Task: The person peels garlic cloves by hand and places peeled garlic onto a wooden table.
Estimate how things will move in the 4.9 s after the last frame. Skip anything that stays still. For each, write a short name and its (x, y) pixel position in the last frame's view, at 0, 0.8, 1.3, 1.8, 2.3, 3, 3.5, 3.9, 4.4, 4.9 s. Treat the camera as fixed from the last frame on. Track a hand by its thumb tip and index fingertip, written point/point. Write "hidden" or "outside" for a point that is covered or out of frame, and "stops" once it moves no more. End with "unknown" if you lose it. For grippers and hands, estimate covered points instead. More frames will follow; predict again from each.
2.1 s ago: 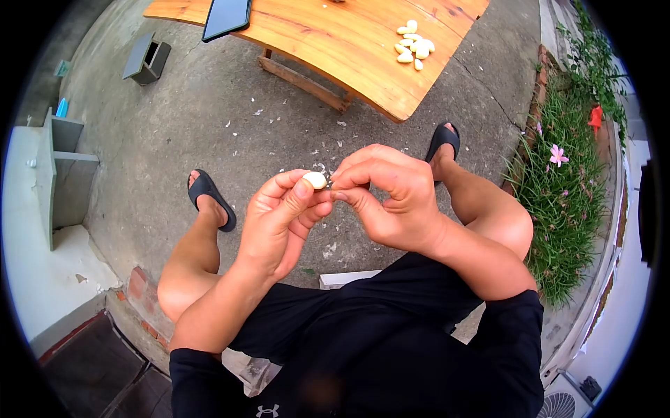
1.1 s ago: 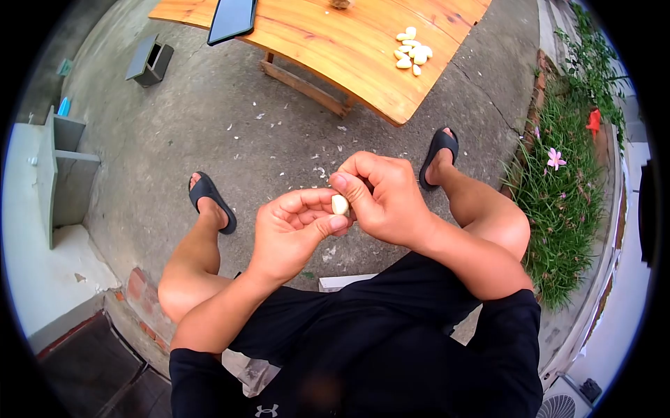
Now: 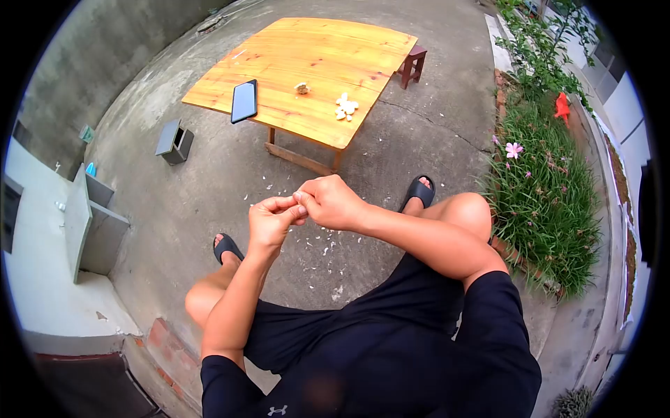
bunch of unpeeled garlic cloves: (303, 89) (303, 89) (296, 93) (300, 142) (286, 156) (298, 161) (292, 164) stops
left hand: (301, 205)/(301, 199) (300, 99)/(290, 88) (293, 95)/(291, 87) (295, 145)/(291, 125) (288, 163)/(284, 149) (300, 171)/(300, 151) (292, 167)/(293, 156) (289, 171)/(292, 161) (288, 163)/(294, 160) (279, 164)/(288, 163)
right hand: (297, 194)/(303, 200) (338, 128)/(340, 126) (337, 128)/(346, 120) (305, 147)/(301, 136) (296, 157)/(293, 150) (303, 160)/(307, 157) (298, 164)/(300, 160) (298, 166)/(299, 162) stops

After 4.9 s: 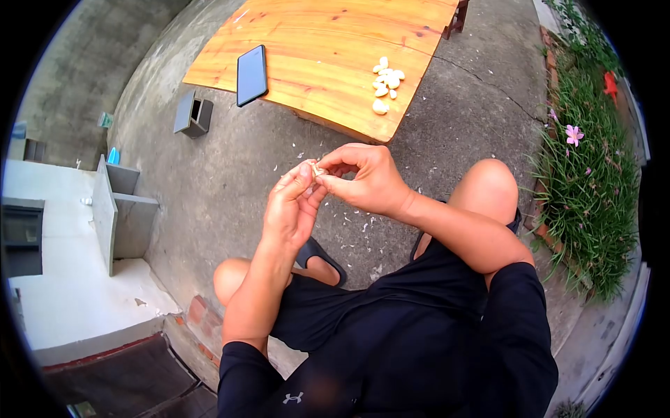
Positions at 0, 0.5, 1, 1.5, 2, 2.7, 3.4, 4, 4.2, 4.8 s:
bunch of unpeeled garlic cloves: (316, 170) (322, 173) (325, 172) (324, 177) (320, 173) (322, 193) (324, 185) (304, 203) (312, 195) (321, 191)
small unpeeled garlic clove: hidden hidden hidden hidden hidden hidden hidden (384, 248) (382, 243) (370, 220)
left hand: (301, 166)/(313, 163) (312, 168)/(323, 162) (313, 168)/(323, 165) (312, 173)/(322, 167) (309, 169)/(320, 164) (303, 176)/(324, 189) (310, 168)/(325, 188) (305, 185)/(326, 176) (309, 186)/(326, 176) (322, 190)/(331, 173)
right hand: (321, 179)/(320, 168) (329, 172)/(319, 161) (329, 168)/(327, 163) (336, 159)/(333, 160) (322, 183)/(333, 192) (323, 198)/(327, 208) (325, 188)/(332, 199) (382, 230)/(396, 229) (384, 248)/(393, 241) (371, 239)/(374, 243)

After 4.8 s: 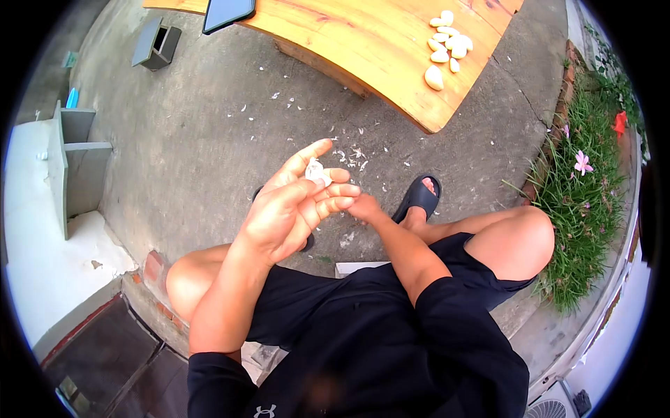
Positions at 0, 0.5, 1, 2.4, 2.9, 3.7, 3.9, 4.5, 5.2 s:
bunch of unpeeled garlic cloves: (316, 173) (319, 176) (334, 183) (396, 189) (360, 172) (333, 176) (332, 183) (340, 198) (330, 198)
small slim garlic clove: hidden hidden hidden hidden hidden hidden hidden (354, 176) (349, 163)
small unpeeled garlic clove: (365, 205) (364, 178) hidden hidden hidden hidden hidden hidden hidden
left hand: (321, 177)/(332, 147) (306, 158)/(333, 154) (329, 163)/(350, 148) (344, 170)/(347, 143) (329, 149)/(362, 159) (313, 145)/(350, 154) (321, 150)/(356, 162) (340, 163)/(363, 169) (340, 163)/(348, 161)
right hand: (349, 206)/(350, 210) (344, 148)/(335, 163) (334, 170)/(333, 169) (369, 150)/(349, 151) (369, 137)/(334, 147) (362, 183)/(339, 170) (355, 190)/(337, 185) (365, 172)/(360, 169) (365, 156)/(362, 146)

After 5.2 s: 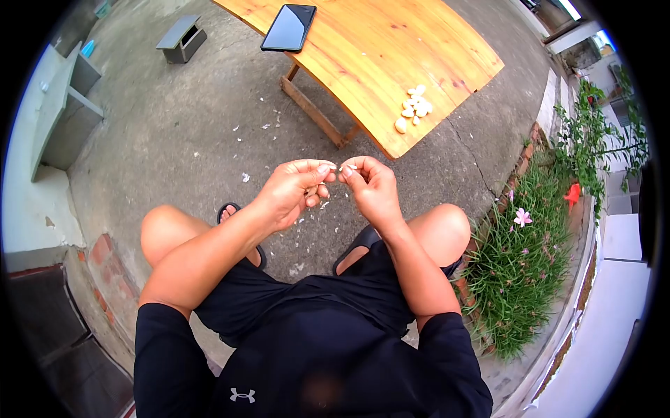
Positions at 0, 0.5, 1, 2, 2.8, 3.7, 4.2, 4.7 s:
bunch of unpeeled garlic cloves: (313, 193) hidden hidden hidden hidden (316, 171) (315, 175) (311, 195)
small slim garlic clove: (333, 170) (333, 174) (339, 172) (342, 176) stops
left hand: (328, 168)/(332, 170) (330, 170)/(329, 177) (338, 174)/(342, 169) (338, 170)/(336, 183) (333, 164)/(341, 179) (335, 173)/(340, 166) (337, 179)/(340, 172) (340, 171)/(349, 170)
right hand: (343, 171)/(342, 165) (344, 174)/(345, 173) (346, 172)/(349, 174) (349, 183)/(345, 170) (356, 180)/(355, 172) (352, 182)/(348, 179) (350, 185)/(349, 184) (354, 187)/(362, 185)

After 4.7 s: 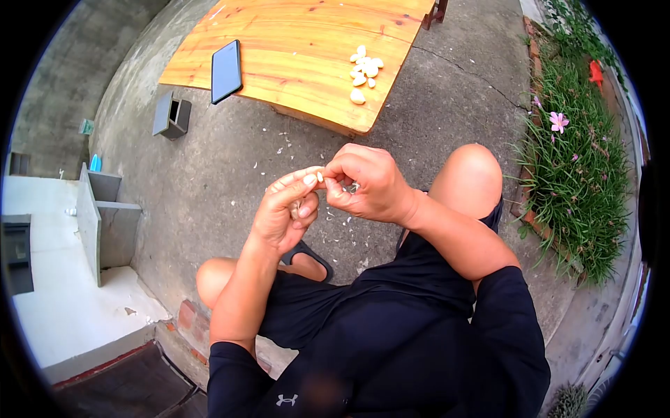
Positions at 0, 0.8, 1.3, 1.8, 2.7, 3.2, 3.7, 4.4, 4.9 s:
right hand: (329, 183)/(335, 178) (333, 176)/(332, 171) (329, 184)/(330, 180) (331, 185)/(333, 181) (330, 188)/(332, 183) (339, 164)/(332, 160) (331, 188)/(331, 185) (331, 190)/(335, 182) (333, 181)/(337, 177)

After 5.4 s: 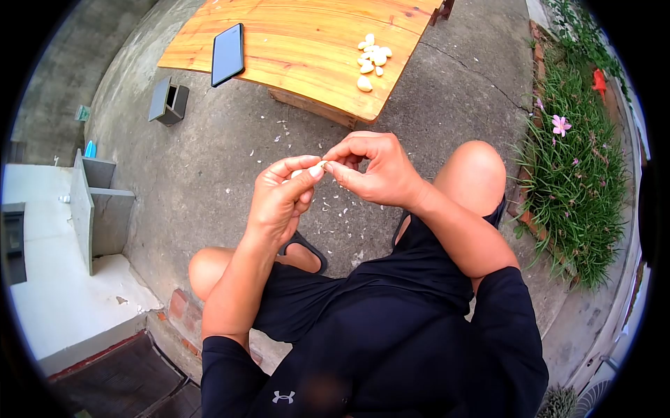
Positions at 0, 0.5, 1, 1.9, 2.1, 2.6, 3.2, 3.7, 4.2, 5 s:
bunch of unpeeled garlic cloves: (296, 175) hidden hidden (293, 175) (293, 176) (292, 174) (293, 173) (293, 171) (304, 193) hidden
small slim garlic clove: (321, 164) (326, 165) (326, 167) (321, 165) (325, 161) (326, 162) (347, 67) stops
small unpeeled garlic clove: hidden hidden hidden hidden hidden hidden hidden (299, 153) (310, 170) (317, 156)
left hand: (317, 170)/(317, 161) (319, 170)/(320, 164) (318, 170)/(321, 164) (317, 168)/(318, 159) (318, 166)/(321, 157) (318, 166)/(321, 156) (353, 68)/(345, 64) (277, 137)/(308, 135) (284, 155)/(317, 149) (316, 163)/(315, 150)
right hand: (333, 167)/(332, 161) (333, 168)/(337, 164) (331, 172)/(335, 170) (330, 167)/(330, 165) (331, 163)/(329, 168) (329, 164)/(334, 178) (335, 194)/(339, 190) (335, 164)/(331, 157) (322, 169)/(310, 160) (324, 156)/(326, 163)

